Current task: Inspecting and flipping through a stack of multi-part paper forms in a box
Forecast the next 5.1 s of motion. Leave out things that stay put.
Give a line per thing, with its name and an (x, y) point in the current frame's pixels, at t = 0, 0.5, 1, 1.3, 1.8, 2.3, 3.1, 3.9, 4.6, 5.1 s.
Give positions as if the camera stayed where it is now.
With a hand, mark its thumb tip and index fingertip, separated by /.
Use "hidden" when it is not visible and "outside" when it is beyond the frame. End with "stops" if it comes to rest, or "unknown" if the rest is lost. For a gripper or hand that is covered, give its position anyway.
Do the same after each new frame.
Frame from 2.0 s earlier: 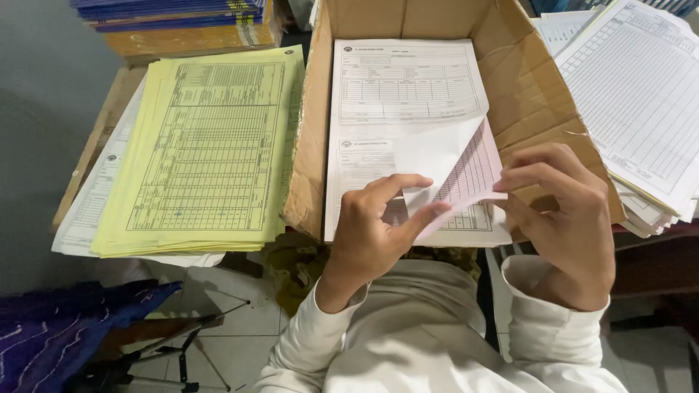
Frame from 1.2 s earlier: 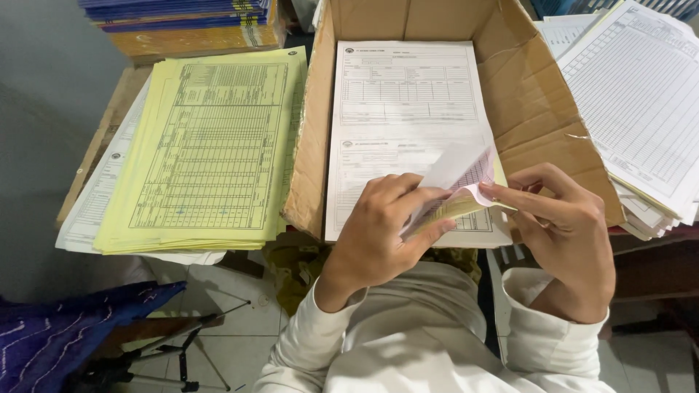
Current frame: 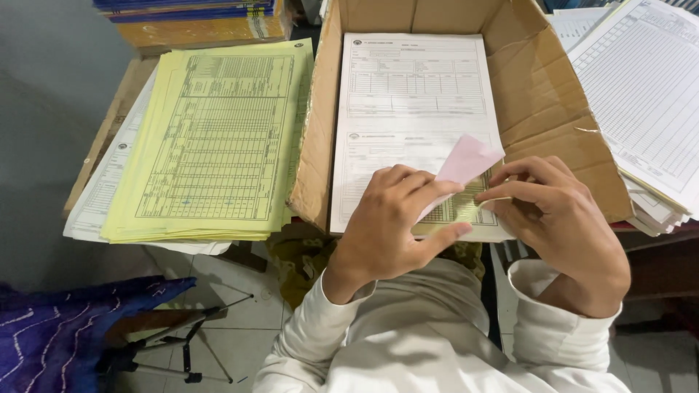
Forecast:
left hand: (469, 230)/(461, 191) (430, 195)/(434, 176) (417, 183)/(437, 171) (444, 206)/(446, 182) (449, 233)/(449, 206) (455, 242)/(455, 207) (451, 225)/(448, 218) (451, 214)/(436, 206) (428, 182)/(422, 189) (441, 208)/(439, 195)
right hand: (491, 207)/(480, 200) (498, 218)/(519, 169) (496, 240)/(484, 202) (496, 231)/(487, 203) (491, 218)/(490, 199) (487, 228)/(487, 190) (492, 202)/(501, 169) (488, 210)/(507, 173) (516, 228)/(500, 217) (501, 231)/(504, 231)

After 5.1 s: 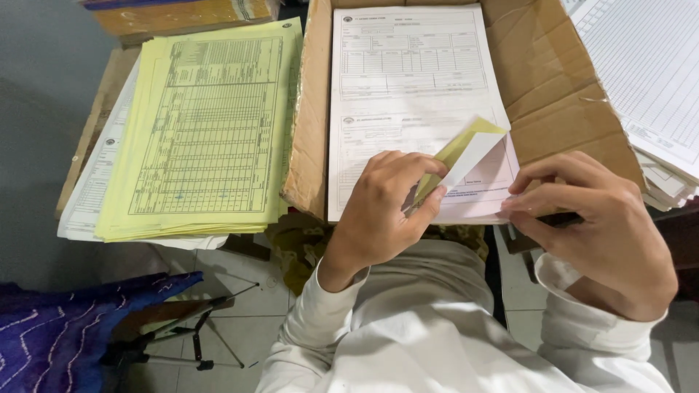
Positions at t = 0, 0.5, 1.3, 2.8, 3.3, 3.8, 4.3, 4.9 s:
left hand: (444, 191)/(442, 178) (453, 198)/(454, 181) (444, 182)/(425, 191) (454, 197)/(450, 191) (429, 169)/(428, 167) (434, 198)/(450, 184) (463, 214)/(449, 199) (423, 182)/(437, 163)
right hand: (507, 213)/(510, 213) (511, 209)/(511, 198) (499, 228)/(492, 195) (498, 218)/(530, 180) (511, 194)/(514, 170) (493, 205)/(485, 182) (509, 169)/(493, 167) (506, 213)/(495, 178)

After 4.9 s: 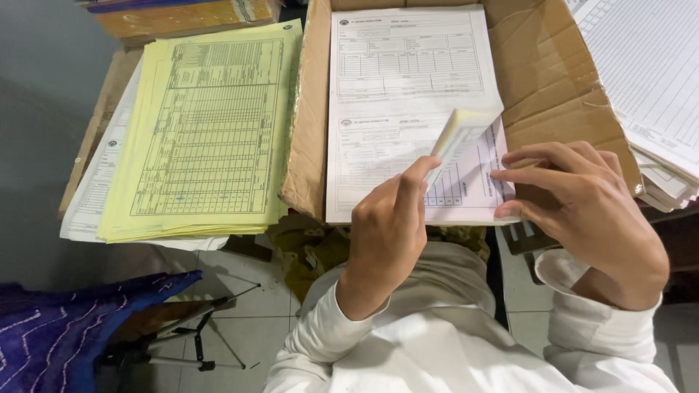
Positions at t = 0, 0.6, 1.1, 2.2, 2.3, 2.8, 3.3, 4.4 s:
left hand: (421, 182)/(434, 163) (425, 201)/(441, 184) (447, 215)/(446, 184) (447, 213)/(444, 193) (453, 220)/(443, 199) (441, 203)/(447, 195) (449, 193)/(435, 189) (453, 207)/(449, 176)
right hand: (504, 212)/(494, 178) (496, 203)/(493, 174) (498, 216)/(486, 194) (495, 195)/(509, 146) (499, 196)/(521, 143) (486, 186)/(520, 142) (500, 184)/(501, 154) (517, 191)/(498, 187)

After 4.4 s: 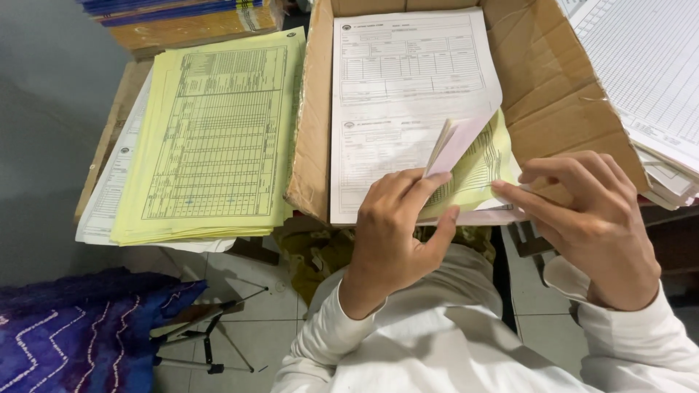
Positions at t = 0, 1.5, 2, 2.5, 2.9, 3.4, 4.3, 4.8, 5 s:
left hand: (452, 207)/(449, 177) (420, 181)/(422, 174) (413, 195)/(435, 171) (457, 209)/(442, 173) (426, 189)/(435, 176) (417, 189)/(434, 170) (418, 184)/(409, 160) (415, 194)/(437, 173) (418, 195)/(436, 173)
right hand: (517, 190)/(497, 187) (514, 219)/(501, 168) (510, 210)/(497, 187) (526, 172)/(505, 174) (506, 204)/(513, 133) (503, 208)/(492, 182) (508, 216)/(498, 166) (499, 200)/(496, 171) (502, 197)/(492, 175)

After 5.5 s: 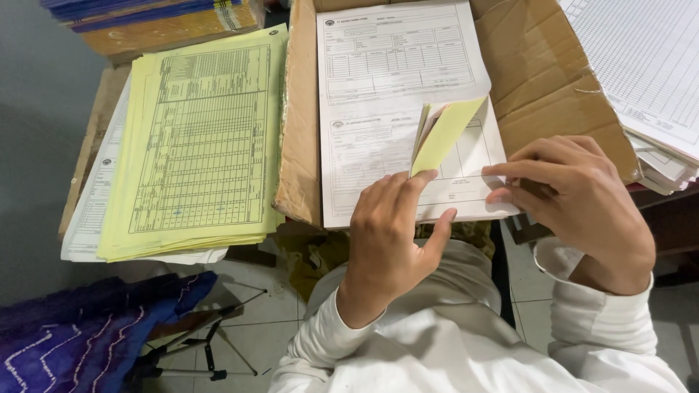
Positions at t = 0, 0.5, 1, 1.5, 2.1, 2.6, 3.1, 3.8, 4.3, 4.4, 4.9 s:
left hand: (451, 207)/(434, 177) (453, 207)/(437, 175) (460, 215)/(430, 176) (432, 199)/(433, 183) (440, 205)/(432, 182) (425, 190)/(414, 203) (411, 200)/(427, 180) (454, 208)/(432, 193) (404, 191)/(426, 175) (408, 188)/(425, 167) (414, 184)/(425, 162)
right hand: (496, 199)/(488, 175) (477, 189)/(498, 151) (501, 189)/(511, 143) (499, 173)/(502, 163) (490, 168)/(519, 194) (484, 183)/(517, 195) (496, 175)/(512, 144) (494, 193)/(504, 135) (507, 214)/(490, 195) (509, 213)/(491, 202) (537, 226)/(490, 202)

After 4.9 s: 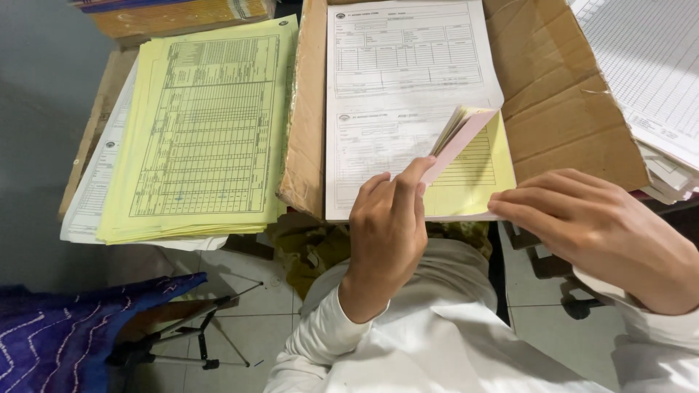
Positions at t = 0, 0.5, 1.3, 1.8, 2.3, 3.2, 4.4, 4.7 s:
left hand: (418, 183)/(430, 161) (406, 194)/(441, 182) (416, 184)/(427, 160) (461, 218)/(443, 184) (419, 181)/(432, 164) (453, 214)/(444, 180) (412, 196)/(429, 178) (416, 194)/(432, 180)
right hand: (538, 230)/(492, 204) (524, 206)/(513, 189) (525, 207)/(508, 176) (524, 185)/(510, 177) (511, 225)/(509, 178) (517, 204)/(522, 197) (511, 217)/(505, 205) (514, 213)/(510, 198)

